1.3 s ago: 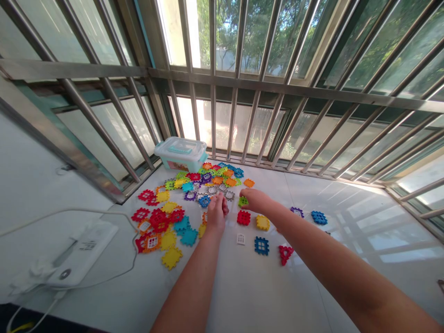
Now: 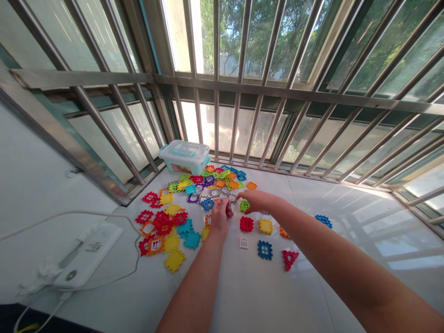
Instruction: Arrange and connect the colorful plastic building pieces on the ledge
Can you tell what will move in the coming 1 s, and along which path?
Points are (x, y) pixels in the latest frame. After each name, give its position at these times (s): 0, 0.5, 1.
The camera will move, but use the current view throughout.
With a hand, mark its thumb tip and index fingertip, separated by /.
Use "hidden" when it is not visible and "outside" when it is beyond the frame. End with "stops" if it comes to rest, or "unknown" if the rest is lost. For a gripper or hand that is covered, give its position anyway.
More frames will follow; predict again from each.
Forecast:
right hand: (247, 212)/(237, 199) (240, 210)/(238, 206) (246, 232)/(242, 221)

